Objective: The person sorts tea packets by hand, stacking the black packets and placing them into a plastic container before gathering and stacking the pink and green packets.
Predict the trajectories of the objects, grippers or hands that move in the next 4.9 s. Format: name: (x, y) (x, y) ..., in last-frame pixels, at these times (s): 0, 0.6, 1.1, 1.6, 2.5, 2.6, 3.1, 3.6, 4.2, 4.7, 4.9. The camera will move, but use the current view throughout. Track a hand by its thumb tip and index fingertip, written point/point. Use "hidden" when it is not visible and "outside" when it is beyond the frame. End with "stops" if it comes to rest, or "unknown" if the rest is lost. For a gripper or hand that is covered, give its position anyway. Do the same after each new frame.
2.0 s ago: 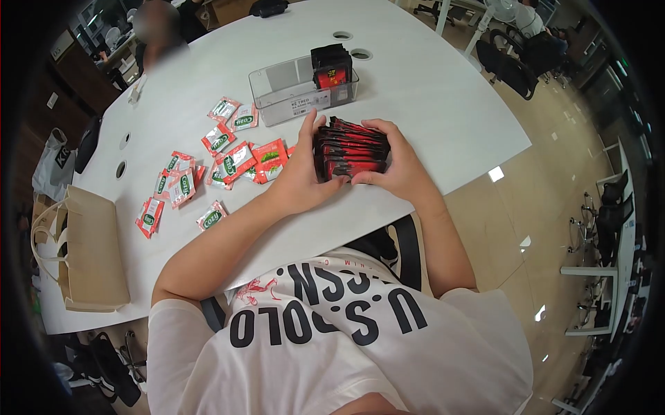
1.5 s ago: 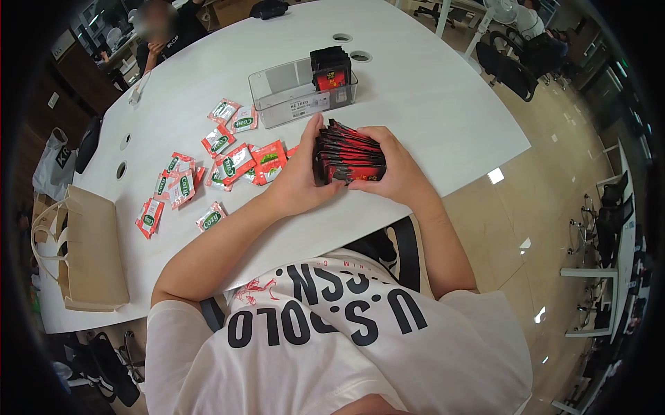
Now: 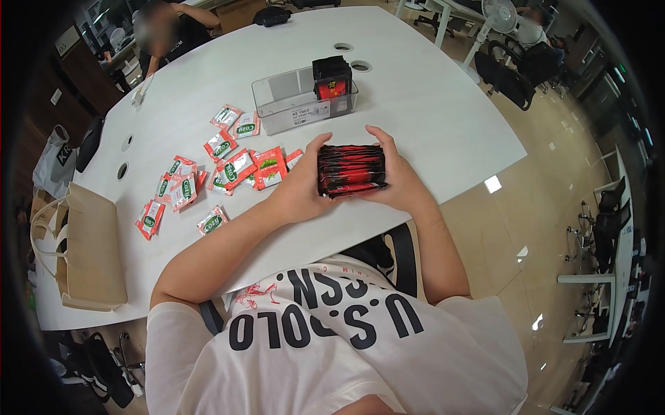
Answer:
left hand: (346, 200)/(331, 136) (346, 202)/(326, 127) (346, 196)/(349, 142) (344, 196)/(344, 147) (341, 195)/(339, 164) (347, 194)/(338, 150) (339, 192)/(344, 155) (339, 189)/(337, 162) (341, 191)/(336, 152) (339, 190)/(338, 139) (340, 189)/(317, 123)
right hand: (354, 197)/(368, 127) (352, 202)/(368, 126) (353, 191)/(353, 150) (356, 189)/(358, 159) (353, 194)/(365, 174) (353, 193)/(367, 174) (354, 192)/(368, 169) (354, 191)/(364, 155) (353, 192)/(361, 166) (352, 192)/(365, 141) (352, 192)/(367, 131)

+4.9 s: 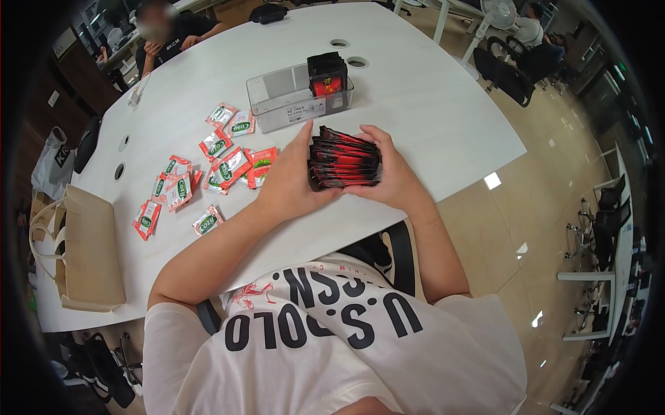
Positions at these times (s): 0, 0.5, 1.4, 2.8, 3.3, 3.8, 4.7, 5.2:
stack of black and red tea packets: (344, 160) (351, 160) (299, 72) (299, 82) stops
left hand: (335, 188)/(311, 120) (338, 200)/(318, 122) (288, 107)/(271, 76) (302, 118)/(273, 113) (299, 122)/(275, 118) (297, 116)/(271, 75) (298, 114)/(268, 80) (300, 116)/(269, 86)
right hand: (347, 190)/(363, 128) (350, 187)/(365, 132) (306, 88)/(279, 56) (294, 100)/(275, 64) (311, 97)/(283, 67) (305, 96)/(284, 66) (293, 98)/(285, 52) (285, 96)/(279, 53)

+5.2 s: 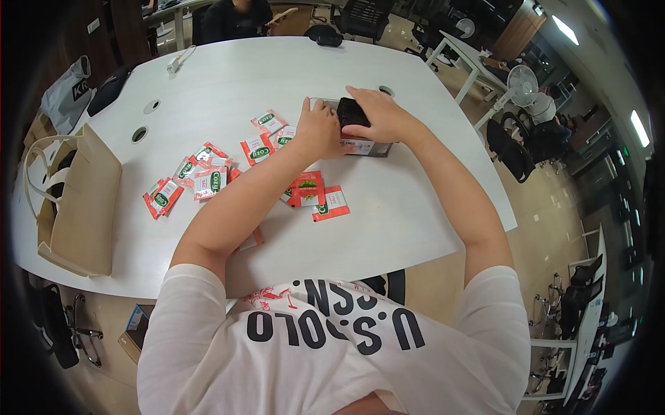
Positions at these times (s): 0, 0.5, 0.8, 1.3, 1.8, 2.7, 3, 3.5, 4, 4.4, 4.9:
pink and green tea packet: (210, 183) (210, 183) (210, 183) (210, 183) (210, 183) (210, 183) (210, 183) (222, 182) (195, 170) (164, 124) (175, 131)
pink and green tea packet: hidden hidden hidden hidden hidden hidden hidden hidden (214, 173) (192, 122) (195, 117)
pink and green tea packet: hidden hidden hidden hidden hidden hidden hidden hidden (223, 153) (228, 122) (207, 112)
left hand: (350, 152)/(328, 114) (371, 146)/(371, 102) (362, 130)/(367, 101) (371, 137)/(362, 89) (377, 147)/(364, 92) (276, 31)/(275, 21) (203, 177)/(202, 155) (209, 198)/(213, 166) (190, 187)/(195, 162) (171, 131)/(173, 129) (182, 133)/(185, 133)
right hand: (347, 131)/(352, 88) (381, 127)/(384, 104) (388, 127)/(387, 106) (382, 99)/(391, 79) (368, 111)/(379, 97) (425, 97)/(421, 97) (330, 144)/(329, 137) (221, 163)/(219, 148) (228, 159)/(219, 141) (241, 122)/(236, 114) (211, 118)/(218, 120)

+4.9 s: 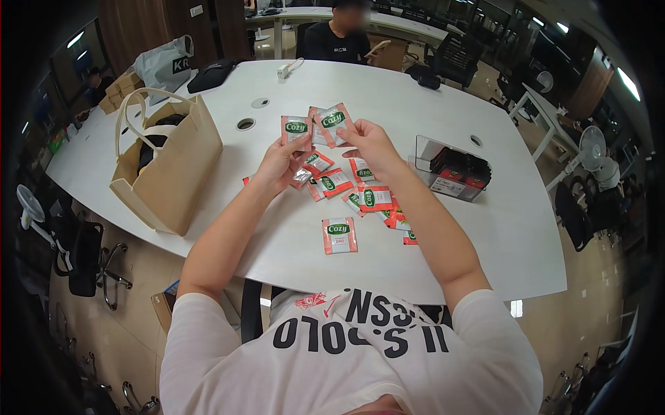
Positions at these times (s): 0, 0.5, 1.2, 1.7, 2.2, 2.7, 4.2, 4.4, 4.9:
stack of black and red tea packets: (449, 165) (449, 165) (449, 165) (449, 165) (449, 165) (449, 165) (444, 160) (438, 159) (423, 153)
pink and green tea packet: (296, 131) (303, 134) (310, 136) (287, 126) (274, 128) (266, 130) (291, 164) stops
pink and green tea packet: (319, 124) (319, 128) (317, 135) (290, 126) (275, 128) (266, 130) (291, 164) stops
pink and green tea packet: (334, 123) (338, 123) (325, 144) (291, 128) (276, 129) (266, 131) (291, 164) stops
pink and green tea packet: (332, 184) (332, 184) (332, 184) (332, 184) (335, 178) (331, 148) (341, 163) stops
left hand: (304, 135)/(306, 136) (301, 130)/(314, 139) (316, 145)/(318, 148) (289, 130)/(297, 122) (272, 127)/(285, 120) (272, 128)/(277, 127) (293, 174)/(288, 157) stops
right hand: (337, 130)/(341, 134) (340, 128)/(338, 127) (335, 141)/(336, 139) (331, 152)/(334, 146) (335, 186)/(330, 178) (337, 155)/(334, 149) (455, 177)/(452, 150) (450, 180)/(447, 154) (427, 173)/(426, 142)

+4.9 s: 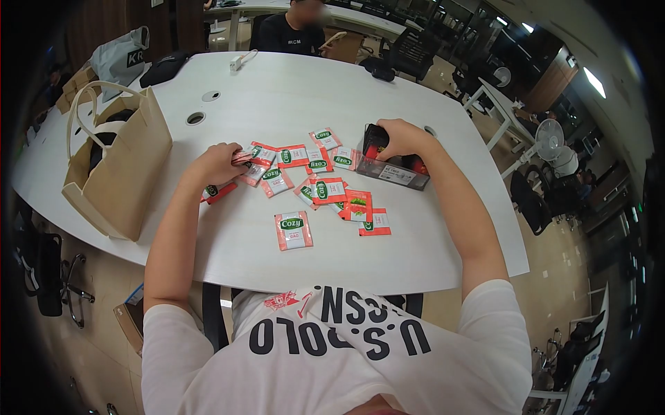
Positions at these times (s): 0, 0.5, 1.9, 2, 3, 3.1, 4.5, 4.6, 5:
pink and green tea packet: (243, 157) (242, 157) (218, 122) (221, 121) (243, 152) (244, 151) (252, 136) (239, 127) (216, 119)
pink and green tea packet: (243, 157) (242, 157) (218, 119) (221, 121) (243, 152) (244, 151) hidden hidden hidden
pink and green tea packet: (243, 157) (242, 157) (218, 124) (221, 122) (243, 152) (244, 151) hidden hidden hidden
pink and green tea packet: (276, 182) (276, 182) (276, 182) (276, 182) (276, 182) (276, 182) (259, 152) (245, 142) (222, 127)
pink and green tea packet: (253, 173) (253, 173) (253, 173) (253, 173) (255, 180) (255, 181) (256, 144) (242, 136) (218, 123)
left hand: (243, 170)/(238, 153) (243, 171)/(238, 153) (212, 115)/(237, 111) (215, 116)/(236, 113) (239, 171)/(241, 155) (239, 172)/(242, 156) (257, 132)/(270, 131) (243, 122)/(255, 119) (219, 110)/(233, 107)
right hand: (381, 163)/(379, 132) (384, 151)/(392, 127) (291, 159)/(288, 141) (294, 163)/(290, 144) (270, 188)/(279, 166) (267, 187)/(282, 168) (254, 155)/(274, 137) (280, 205)/(289, 178) (286, 241)/(287, 227)

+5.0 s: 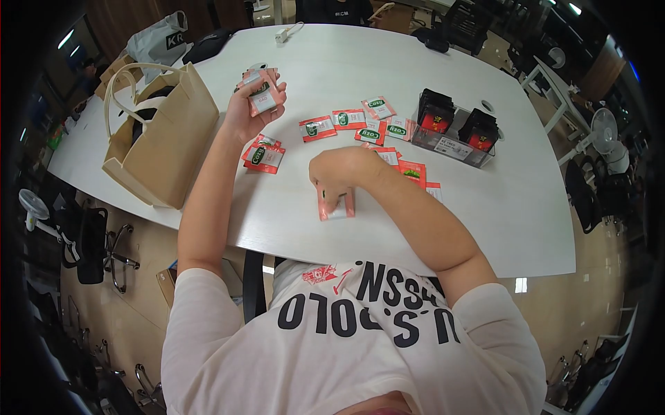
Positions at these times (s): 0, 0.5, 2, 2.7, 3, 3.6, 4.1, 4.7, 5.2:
pink and green tea packet: (260, 88) (305, 128) (306, 114) (288, 89) (288, 91) (301, 98) (299, 99) (303, 101) (314, 110)
pink and green tea packet: (336, 202) (310, 131) (307, 120) (289, 90) hidden hidden hidden hidden hidden
pink and green tea packet: (378, 108) (378, 108) (386, 114) (292, 91) (292, 91) hidden hidden hidden hidden
pink and green tea packet: (398, 129) (398, 129) (393, 128) (308, 127) (327, 115) (314, 111) (311, 113) (313, 112) hidden
pink and green tea packet: (357, 162) (357, 162) (357, 162) (357, 162) (357, 162) (357, 162) (356, 156) (356, 159) (325, 119)
pink and green tea packet: (376, 161) (376, 161) (376, 161) (376, 161) (376, 161) (376, 161) (376, 161) (376, 177) (374, 180)
left hand: (262, 78)/(277, 76) (311, 105)/(330, 118) (314, 108)/(323, 116) (298, 96)/(309, 90) (295, 101)/(305, 88) (312, 98)/(318, 91) (309, 101)/(314, 94) (311, 101)/(318, 98) (314, 97)/(334, 100)
right hand: (333, 211)/(334, 196) (312, 132)/(317, 110) (393, 117)/(397, 112) (311, 115)/(305, 99) (328, 101)/(322, 89) (324, 131)/(337, 117) (358, 158)/(355, 147) (351, 156)/(349, 151) (329, 106)/(333, 105)

